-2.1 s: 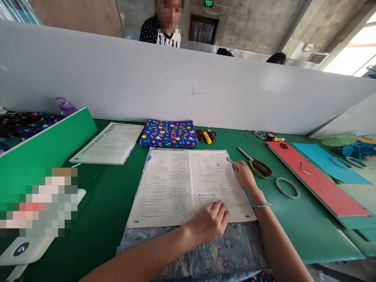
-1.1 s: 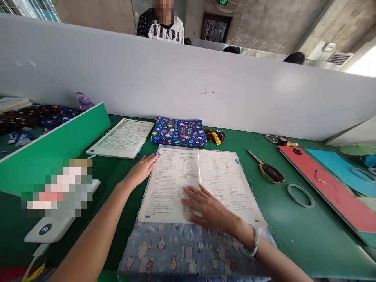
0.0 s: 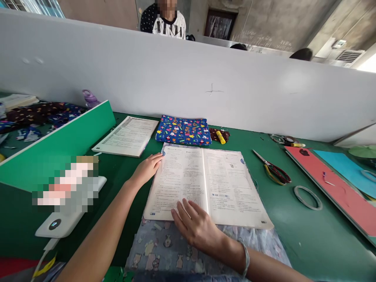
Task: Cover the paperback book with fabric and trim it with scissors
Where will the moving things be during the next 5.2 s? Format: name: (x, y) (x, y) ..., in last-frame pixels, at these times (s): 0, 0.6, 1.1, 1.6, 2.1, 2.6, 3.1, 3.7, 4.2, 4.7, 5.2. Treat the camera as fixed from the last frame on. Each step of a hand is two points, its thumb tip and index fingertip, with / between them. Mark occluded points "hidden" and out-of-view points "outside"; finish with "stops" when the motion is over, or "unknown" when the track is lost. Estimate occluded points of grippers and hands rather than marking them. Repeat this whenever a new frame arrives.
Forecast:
left hand: (161, 161)/(166, 157) (160, 161)/(166, 157) (161, 161)/(166, 157) (163, 162)/(168, 156) (160, 162)/(167, 156) (180, 175)/(185, 166) (181, 176)/(185, 165) (181, 176)/(185, 165) (180, 174)/(182, 163) (181, 175)/(182, 164) (207, 208)/(214, 194)
right hand: (182, 221)/(173, 212) (179, 220)/(175, 215) (179, 220)/(174, 213) (179, 220)/(175, 214) (179, 220)/(175, 214) (180, 212)/(178, 210) (196, 178)/(196, 169) (193, 193)/(194, 179) (192, 206)/(192, 188) (223, 213)/(216, 195) (270, 210)/(271, 205)

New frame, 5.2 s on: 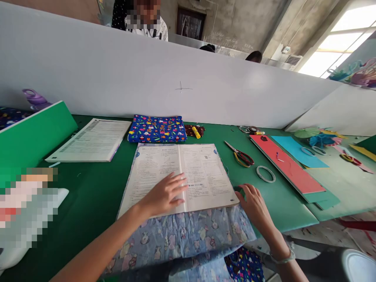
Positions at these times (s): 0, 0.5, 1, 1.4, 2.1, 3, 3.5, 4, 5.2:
left hand: (182, 200)/(189, 187) (189, 215)/(198, 195) (191, 218)/(198, 194) (155, 198)/(160, 178) (128, 237)/(123, 208) (112, 246)/(104, 223) (109, 259)/(110, 233) (118, 241)/(120, 221) (123, 237)/(126, 216)
right hand: (238, 191)/(239, 188) (240, 195)/(233, 185) (239, 195)/(234, 184) (241, 201)/(240, 186) (233, 212)/(238, 191) unknown

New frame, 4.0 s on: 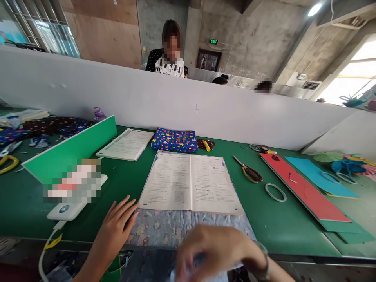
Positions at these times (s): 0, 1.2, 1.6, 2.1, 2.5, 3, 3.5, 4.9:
left hand: (138, 218)/(141, 204) (141, 217)/(146, 200) (140, 217)/(145, 200) (155, 201)/(154, 185) (154, 200)/(151, 185) (154, 200)/(151, 185) (154, 200)/(152, 187) (154, 200)/(149, 188)
right hand: (178, 250)/(172, 233) (187, 208)/(177, 201) (188, 211)/(177, 202) (189, 211)/(177, 202) (186, 210)/(177, 202) (175, 211)/(167, 206) (177, 210)/(169, 203) (183, 165)/(186, 158)

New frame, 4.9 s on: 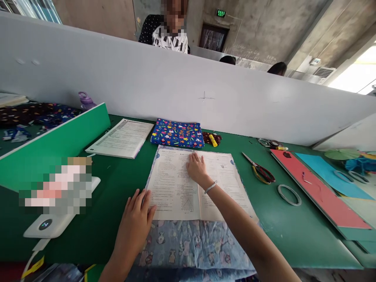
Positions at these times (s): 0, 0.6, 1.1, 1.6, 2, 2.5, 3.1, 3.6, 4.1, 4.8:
left hand: (156, 208)/(150, 192) (157, 207)/(151, 191) (157, 208)/(151, 191) (157, 207)/(152, 191) (155, 207)/(152, 192) (157, 207)/(154, 191) (173, 211)/(176, 193) (177, 215)/(179, 195) (163, 219)/(164, 197) (163, 220)/(163, 197)
right hand: (188, 163)/(190, 155) (201, 185)/(195, 189) (200, 198)/(195, 199) unknown

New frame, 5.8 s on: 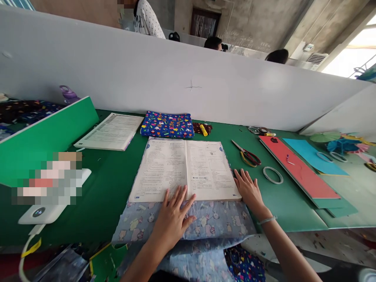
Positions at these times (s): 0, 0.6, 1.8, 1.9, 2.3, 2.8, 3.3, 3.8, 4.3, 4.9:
left hand: (193, 215)/(197, 195) (169, 162)/(169, 156) (172, 150)/(169, 142) (172, 150)/(169, 141) (172, 150)/(168, 140) (173, 150)/(167, 140) (159, 147)/(157, 139) (160, 150)/(153, 136) (147, 143)/(152, 138) (146, 145)/(151, 137)
right hand: (235, 179)/(235, 170) (222, 162)/(221, 155) (204, 145)/(205, 141) (204, 145)/(205, 141) (204, 145)/(205, 140) (204, 146)/(204, 141) (214, 146)/(217, 141) (212, 150)/(214, 145) (179, 174)/(177, 156) (162, 205)/(151, 199)

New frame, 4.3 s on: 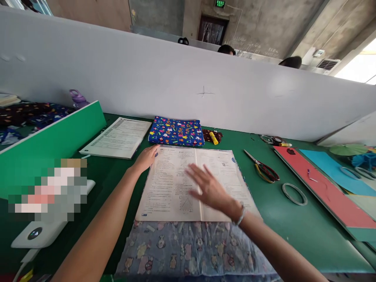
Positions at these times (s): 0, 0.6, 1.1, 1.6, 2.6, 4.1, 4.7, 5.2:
left hand: (156, 151)/(160, 145) (155, 153)/(160, 144) (155, 152)/(160, 144) (155, 152)/(160, 145) (153, 151)/(159, 146) (139, 219)/(143, 201) outside outside
right hand: (192, 190)/(189, 169) (173, 228)/(160, 220) (193, 222)/(171, 212) (197, 219)/(177, 211) (166, 212)/(162, 195) (289, 211)/(285, 201) (264, 171)/(265, 172) (270, 179)/(275, 177)

